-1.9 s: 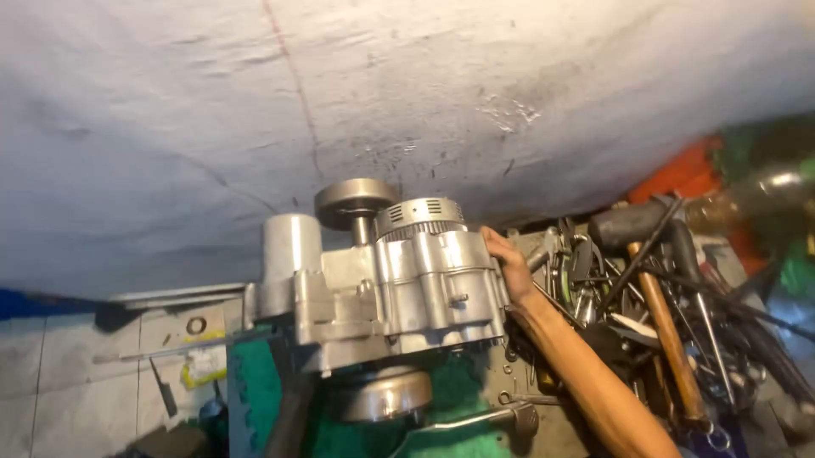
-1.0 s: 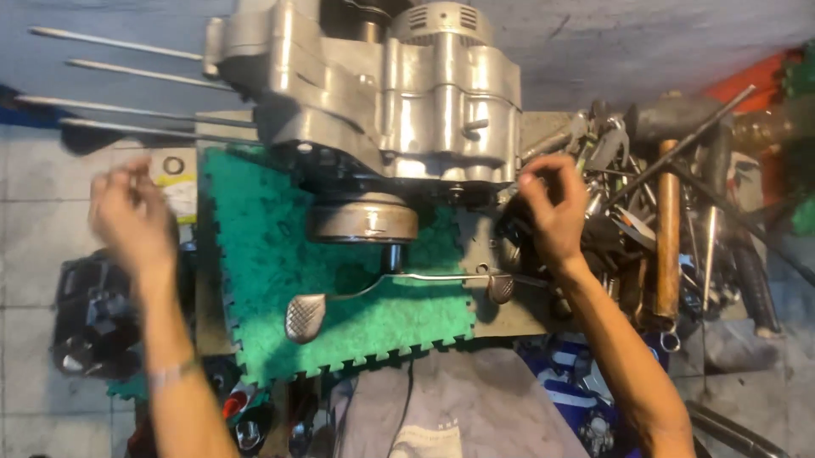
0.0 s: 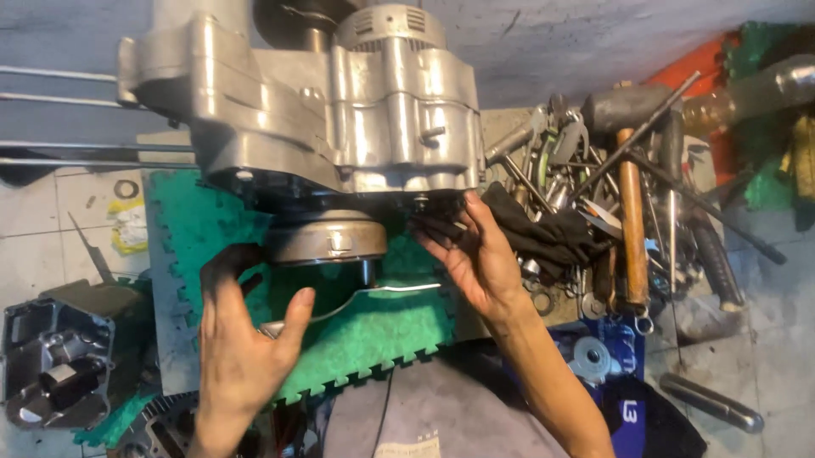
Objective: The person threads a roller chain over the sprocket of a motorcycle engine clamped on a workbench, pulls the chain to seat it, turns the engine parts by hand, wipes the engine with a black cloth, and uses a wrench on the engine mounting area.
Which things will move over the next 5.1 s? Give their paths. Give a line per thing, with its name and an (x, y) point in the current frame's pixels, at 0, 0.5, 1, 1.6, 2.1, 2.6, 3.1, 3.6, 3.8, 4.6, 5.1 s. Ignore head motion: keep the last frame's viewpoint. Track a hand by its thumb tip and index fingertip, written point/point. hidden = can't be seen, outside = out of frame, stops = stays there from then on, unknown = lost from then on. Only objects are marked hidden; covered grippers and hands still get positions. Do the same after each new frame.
left hand: (307, 291)/(251, 244) (320, 295)/(249, 240) (314, 289)/(261, 239) (307, 286)/(281, 247) (321, 289)/(262, 271) (317, 291)/(267, 289) (309, 291)/(266, 282) (333, 288)/(263, 246) (327, 287)/(262, 241) (325, 290)/(261, 249) (212, 210)/(200, 193)
right hand: (473, 196)/(437, 198) (473, 196)/(450, 188) (471, 191)/(450, 185) (463, 198)/(448, 195) (460, 203)/(464, 208) (487, 198)/(476, 211) (503, 208)/(490, 214) (427, 23)/(406, 5) (418, 36)/(374, 24) (403, 40)/(397, 32) (378, 43)/(391, 18)

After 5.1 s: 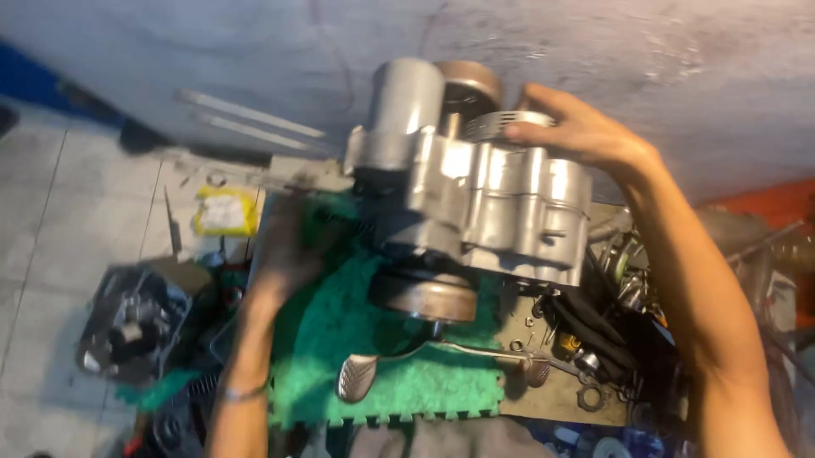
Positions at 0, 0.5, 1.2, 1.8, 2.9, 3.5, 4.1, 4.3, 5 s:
roller chain: (334, 219) (278, 223) (270, 204) (265, 204) (261, 205) (256, 197) (269, 213) (269, 209) (254, 206)
left hand: (319, 240)/(312, 222) (228, 229)/(225, 211) (189, 176)/(181, 173) (184, 183)/(142, 140) (171, 175)/(164, 146) (178, 173)/(173, 147) (156, 192)/(150, 151) (170, 187)/(157, 147) (174, 178)/(164, 141)
right hand: (505, 139)/(515, 112) (533, 137)/(535, 128) (551, 140)/(544, 135) (553, 138)/(542, 134) (535, 142)/(533, 125) (524, 135)/(541, 120) (569, 140)/(548, 124) (574, 137)/(552, 125) (504, 133)/(518, 124)

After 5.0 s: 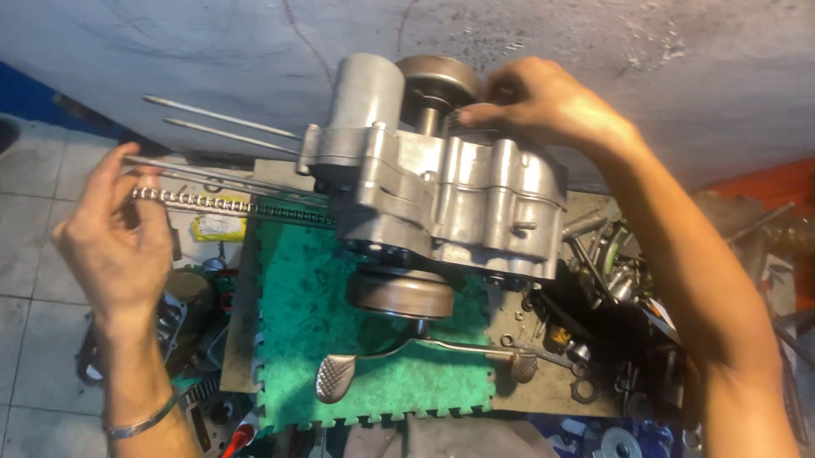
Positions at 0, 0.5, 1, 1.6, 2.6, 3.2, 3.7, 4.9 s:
roller chain: (232, 206) (239, 214) (244, 214) (234, 219) (249, 214) (256, 211) (259, 210) (238, 206)
left hand: (149, 182)/(137, 145) (144, 199)/(130, 166) (143, 198)/(116, 151) (158, 190)/(132, 156) (150, 193)/(125, 154) (170, 191)/(156, 174) (177, 190)/(165, 181) (174, 197)/(165, 203)
right hand: (478, 123)/(494, 114) (540, 125)/(524, 114) (532, 113)/(525, 123) (456, 121)/(483, 120) (475, 98)/(478, 97) (528, 109)/(518, 120) (518, 108)/(509, 121) (508, 112)/(506, 113)

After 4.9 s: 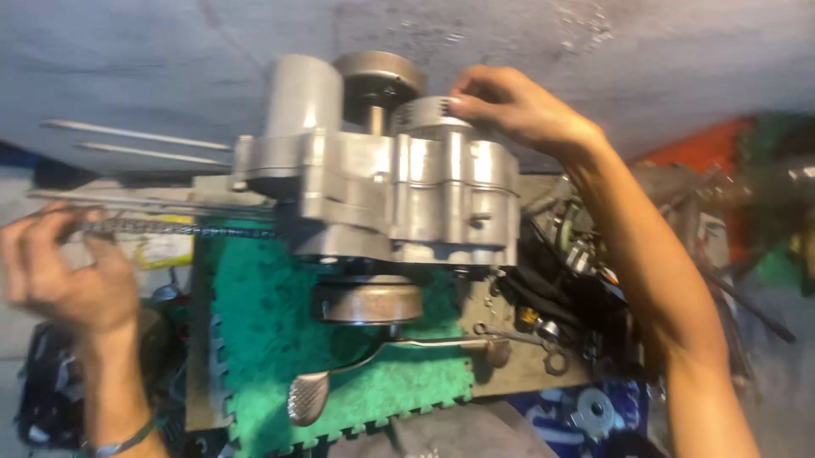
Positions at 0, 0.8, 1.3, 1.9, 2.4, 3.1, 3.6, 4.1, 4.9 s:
roller chain: (178, 229) (175, 233) (192, 242) (206, 246) (193, 226) (248, 238) (289, 247) (259, 242) (237, 234)
black cloth: (548, 293) (548, 293) (548, 293) (548, 293) (548, 293) (548, 293) (576, 321) (572, 314) (568, 305)
left hand: (99, 228)/(89, 236) (81, 231)/(62, 234) (99, 233)/(86, 232) (142, 258)/(115, 244) (121, 233)/(104, 227) (161, 279)/(166, 270) (299, 272)/(286, 238) (241, 256)/(239, 238) (188, 254)/(186, 243)
right hand: (453, 104)/(452, 105) (434, 120)/(441, 117) (511, 227)/(520, 178) (475, 281)/(483, 211) (490, 284)/(515, 269) (503, 325)/(512, 313) (531, 316)/(538, 309) (549, 323)/(554, 314) (520, 315)/(524, 306)

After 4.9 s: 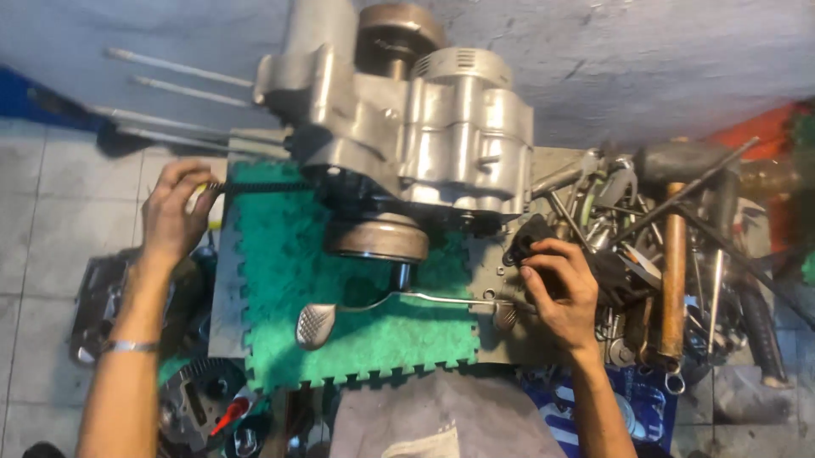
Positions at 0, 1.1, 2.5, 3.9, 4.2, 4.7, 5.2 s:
roller chain: (257, 188) hidden (294, 204) (291, 194) (261, 197) (201, 171) (168, 166)
black cloth: (570, 258) (571, 255) (598, 245) stops
left hand: (213, 203)/(211, 191) (302, 371)/(302, 348) (287, 216)/(282, 191) (283, 216)/(280, 190) (230, 209)/(231, 193) (113, 164)/(45, 119) (80, 128)/(79, 115)
right hand: (524, 273)/(528, 264) (589, 272)/(596, 260) (494, 231)/(508, 200) (497, 234)/(512, 199) (498, 237)/(512, 200) (499, 239)/(514, 203) (526, 212)/(524, 187)

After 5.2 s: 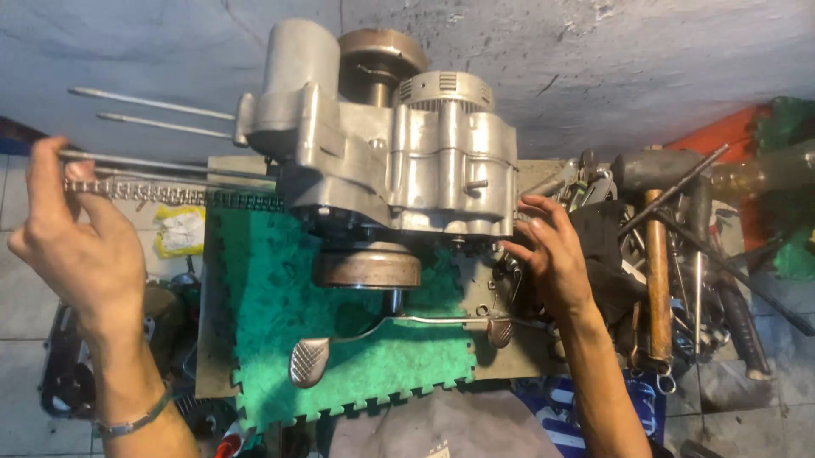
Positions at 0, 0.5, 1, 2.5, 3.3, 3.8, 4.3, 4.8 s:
roller chain: (174, 196) (202, 195) (177, 198) (185, 206) (189, 210) (195, 210) (199, 213) (208, 208)
left hand: (84, 162)/(82, 149) (116, 173)/(105, 145) (94, 186)/(79, 148) (68, 174)/(64, 124) (93, 177)/(86, 145) (114, 185)/(104, 146) (118, 191)/(107, 152) (140, 181)/(130, 153)
right hand: (535, 228)/(530, 203) (396, 276)/(378, 252) (384, 330)/(381, 317) (438, 306)/(424, 284) (572, 185)/(547, 178) (488, 61)/(470, 85) (419, 75)/(417, 54) (453, 92)/(458, 85)

